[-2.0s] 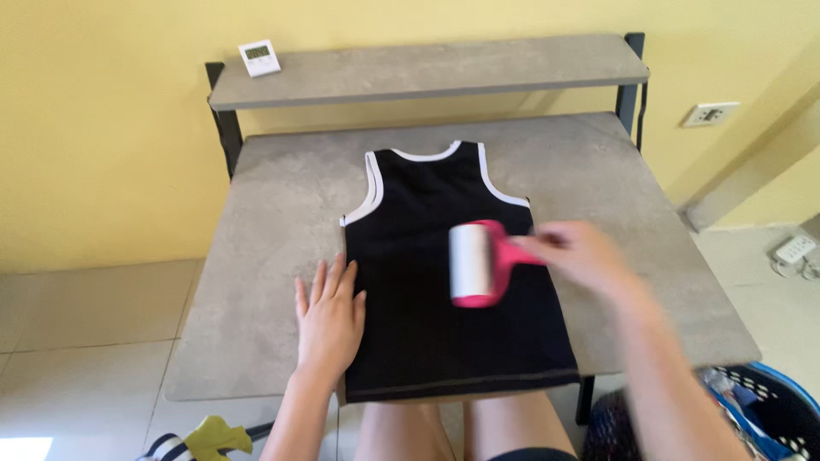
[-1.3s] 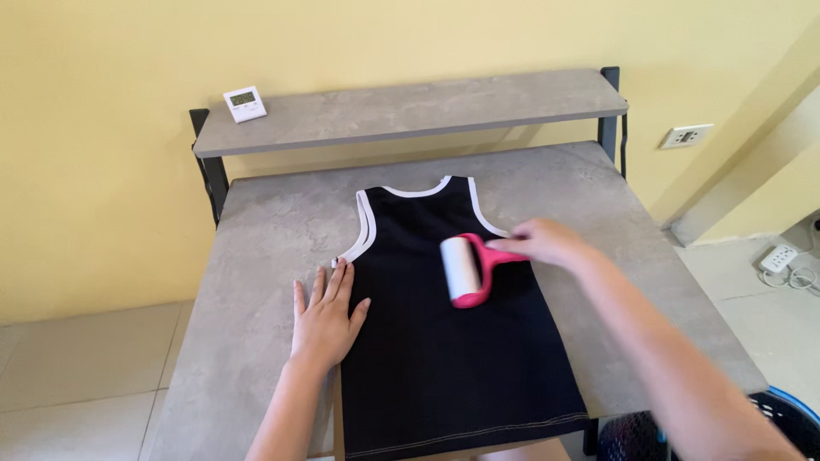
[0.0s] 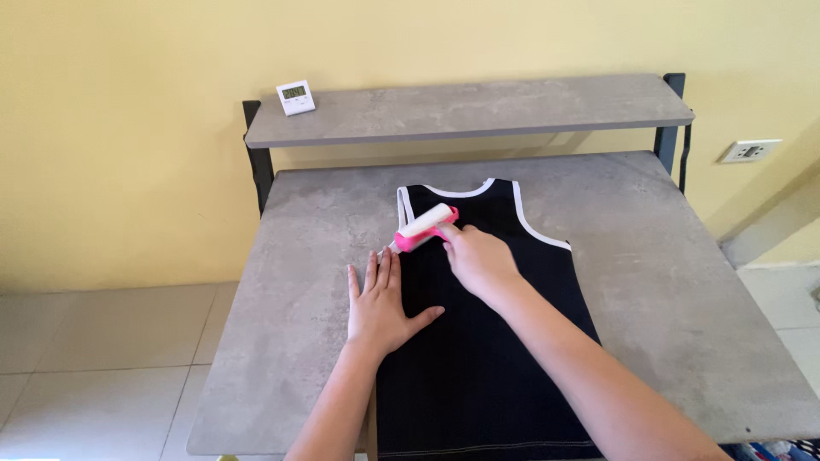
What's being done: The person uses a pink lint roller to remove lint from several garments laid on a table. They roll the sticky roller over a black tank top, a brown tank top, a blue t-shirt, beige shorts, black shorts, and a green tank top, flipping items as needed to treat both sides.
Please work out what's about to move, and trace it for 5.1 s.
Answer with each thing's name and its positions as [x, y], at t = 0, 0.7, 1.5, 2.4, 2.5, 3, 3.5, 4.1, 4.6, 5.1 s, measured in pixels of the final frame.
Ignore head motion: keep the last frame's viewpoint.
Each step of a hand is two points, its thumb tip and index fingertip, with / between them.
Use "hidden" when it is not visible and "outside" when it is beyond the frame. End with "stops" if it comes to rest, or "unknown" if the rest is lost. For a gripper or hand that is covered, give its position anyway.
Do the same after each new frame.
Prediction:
pink lint roller: [432, 230] [507, 256] [609, 277] [761, 271] [777, 218] outside [668, 357] [466, 393] [636, 373] [520, 329]
black and brown tank top with white trim: [479, 320] [479, 320] [479, 320] [521, 320] [528, 302] [521, 247] [495, 343] [490, 338] stops
left hand: [443, 313]/[388, 253] [445, 313]/[390, 253] [443, 306]/[401, 256] [442, 210]/[449, 195] [424, 186]/[426, 167] [307, 282]/[309, 257] [309, 409]/[331, 400] [415, 390]/[387, 349] [413, 391]/[385, 346] [420, 368]/[406, 323]
right hand: [447, 246]/[443, 230] [522, 266]/[520, 251] [593, 332]/[618, 322] [701, 332]/[738, 318] [715, 280]/[758, 265] [720, 297]/[759, 264] [680, 433]/[673, 395] [476, 371]/[521, 376] [657, 366]/[689, 377] [545, 319]/[566, 324]

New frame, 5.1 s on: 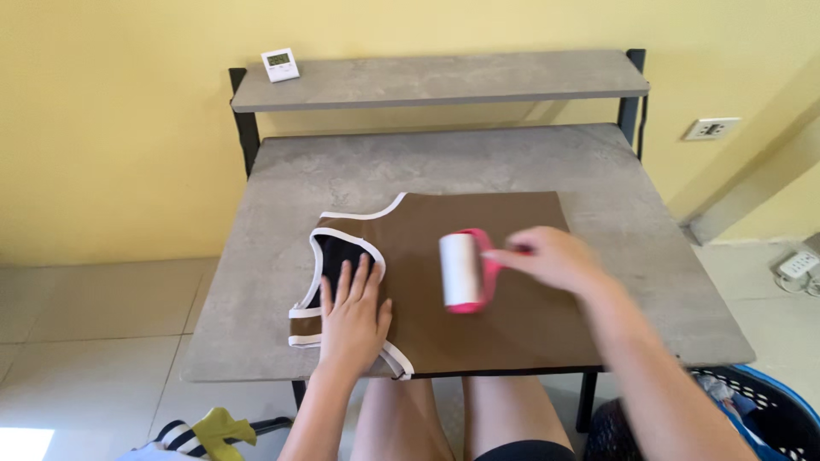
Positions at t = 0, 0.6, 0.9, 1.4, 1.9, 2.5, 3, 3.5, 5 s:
pink lint roller: [474, 268] [537, 258] [588, 243] [425, 208] [576, 205] [636, 246] [647, 252] stops
black and brown tank top with white trim: [438, 284] [438, 284] [438, 284] [438, 284] [438, 284] [438, 284] [429, 284] outside outside
left hand: [386, 305]/[374, 266] [388, 288]/[385, 251] [390, 275]/[383, 240] [396, 227]/[388, 196] [395, 228]/[386, 199] [404, 279]/[396, 256] [373, 365]/[372, 349] outside outside
right hand: [496, 260]/[518, 268] [548, 245]/[576, 259] [602, 225]/[627, 240] [439, 191]/[462, 198] [595, 187]/[613, 198] [637, 273]/[672, 267] [544, 367]/[536, 342] [363, 444]/[357, 433] outside

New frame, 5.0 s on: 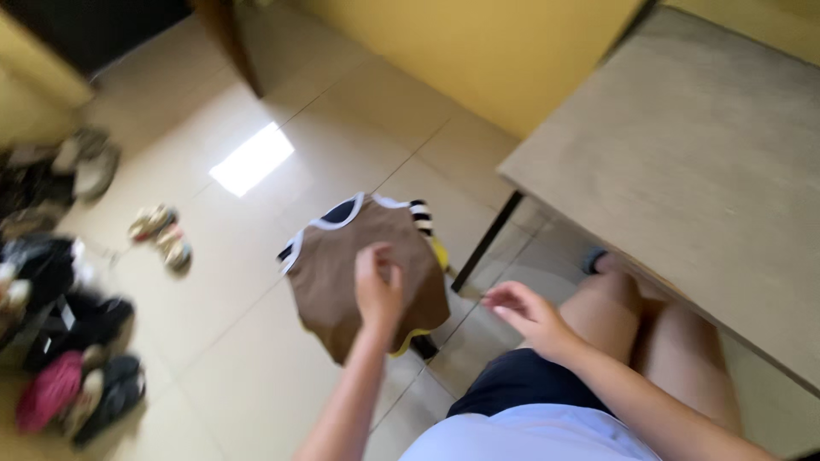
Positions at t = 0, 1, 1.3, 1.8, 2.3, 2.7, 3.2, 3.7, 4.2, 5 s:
navy blue t-shirt: hidden outside outside outside outside outside outside outside outside [779, 288]
left hand: [394, 267]/[389, 250] outside outside outside outside outside outside outside outside [799, 146]/outside
right hand: [500, 312]/[491, 301] outside outside outside outside outside outside outside outside outside

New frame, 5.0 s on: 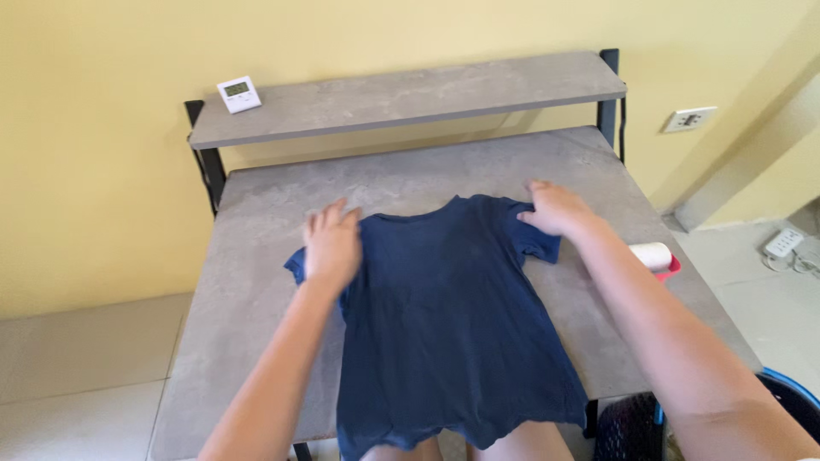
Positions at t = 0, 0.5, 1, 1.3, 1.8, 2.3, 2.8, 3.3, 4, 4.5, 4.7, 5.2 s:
pink lint roller: [653, 262] [653, 262] [653, 262] [631, 209] [536, 203] [617, 193] [456, 216] [513, 210] [369, 240] [421, 233] [480, 224] [352, 238]
left hand: [357, 235]/[361, 210] [503, 239]/[484, 199] [498, 239]/[483, 201] [485, 233]/[473, 196] [478, 230]/[470, 197] [480, 226]/[472, 192] [408, 244]/[380, 213] [401, 245]/[364, 218] [332, 271]/[313, 247] [326, 277]/[308, 249] [329, 277]/[310, 250] [303, 293]/[283, 267]
right hand: [519, 217]/[525, 190] [570, 202]/[565, 196] [640, 293]/[691, 274] [633, 241]/[640, 226] [536, 197]/[554, 207] [622, 190]/[636, 200] [463, 201]/[479, 206] [513, 199]/[538, 207] [383, 218]/[407, 221] [432, 217]/[456, 215] [486, 205]/[511, 203] [370, 215]/[387, 219]

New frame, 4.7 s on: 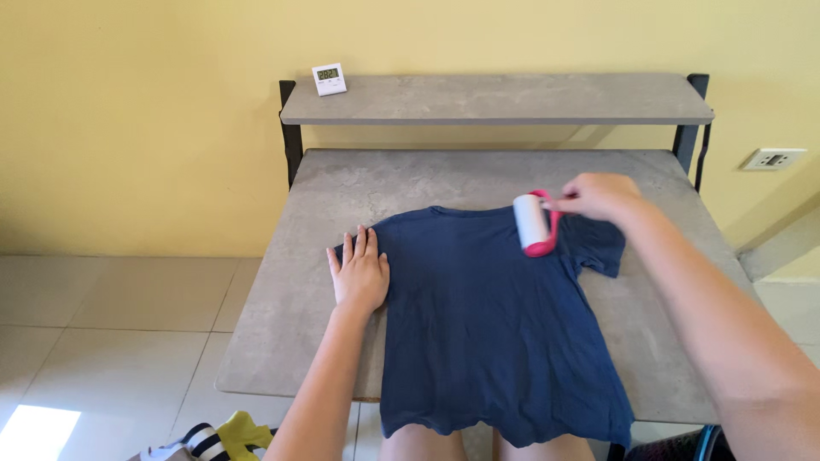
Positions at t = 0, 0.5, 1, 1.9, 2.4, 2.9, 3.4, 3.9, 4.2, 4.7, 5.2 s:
pink lint roller: [541, 222] [420, 219] [410, 235] [495, 273] [587, 280] [448, 321] [639, 331] [557, 273] [550, 244] [441, 356] [590, 352]
navy blue t-shirt: [492, 320] [492, 320] [492, 320] [492, 320] [492, 320] [492, 320] [492, 320] [496, 306] [494, 285] [495, 293] [495, 293]
left hand: [383, 256]/[368, 230] [359, 267]/[343, 241] [353, 268]/[341, 241] [407, 293]/[397, 260] [406, 295]/[397, 264] [393, 328]/[399, 289] [391, 325]/[397, 286] [456, 316]/[433, 275] [444, 282]/[429, 252] [397, 341]/[402, 307] [392, 345]/[401, 304]
right hand: [543, 208]/[568, 210] [430, 203]/[444, 209] [414, 223]/[434, 225] [505, 264]/[523, 265] [595, 273]/[617, 284] [458, 309]/[476, 314] [654, 320]/[671, 335] [563, 307]/[581, 295] [553, 274]/[568, 266] [445, 343]/[483, 354] [600, 342]/[636, 366]

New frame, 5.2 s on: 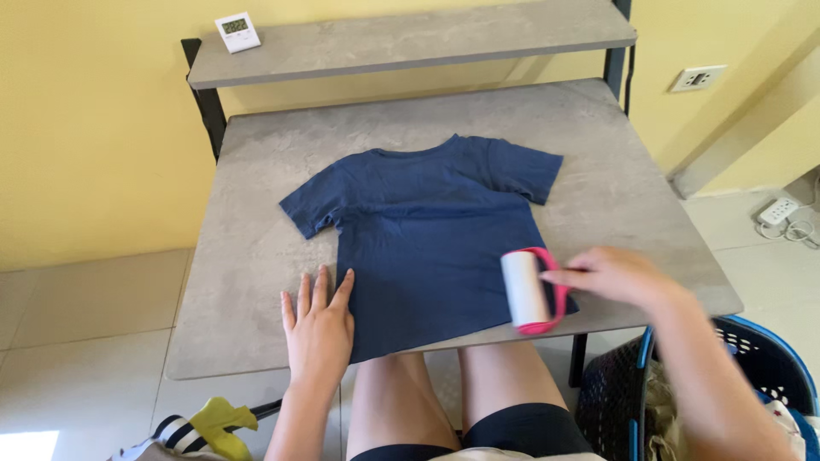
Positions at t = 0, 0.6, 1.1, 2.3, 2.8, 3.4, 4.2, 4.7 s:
pink lint roller: [538, 289] [617, 275] [605, 269] outside [643, 113] [548, 276] [527, 288] [489, 246]
navy blue t-shirt: [436, 241] [436, 241] [450, 254] [456, 175] [436, 179] [441, 262] [440, 251] [440, 251]
left hand: [344, 311]/[348, 270] [532, 322]/[530, 284] [522, 244]/[514, 241] [237, 22]/outside [268, 224]/[269, 194] [336, 359]/[344, 343] [358, 304]/[353, 271] [356, 276]/[352, 242]
right hand: [545, 279]/[580, 296] [630, 306]/[637, 297] [518, 320]/[568, 297] [633, 46]/outside [610, 201]/[621, 155] [565, 300]/[567, 284] [532, 282]/[574, 296] [505, 237]/[520, 247]

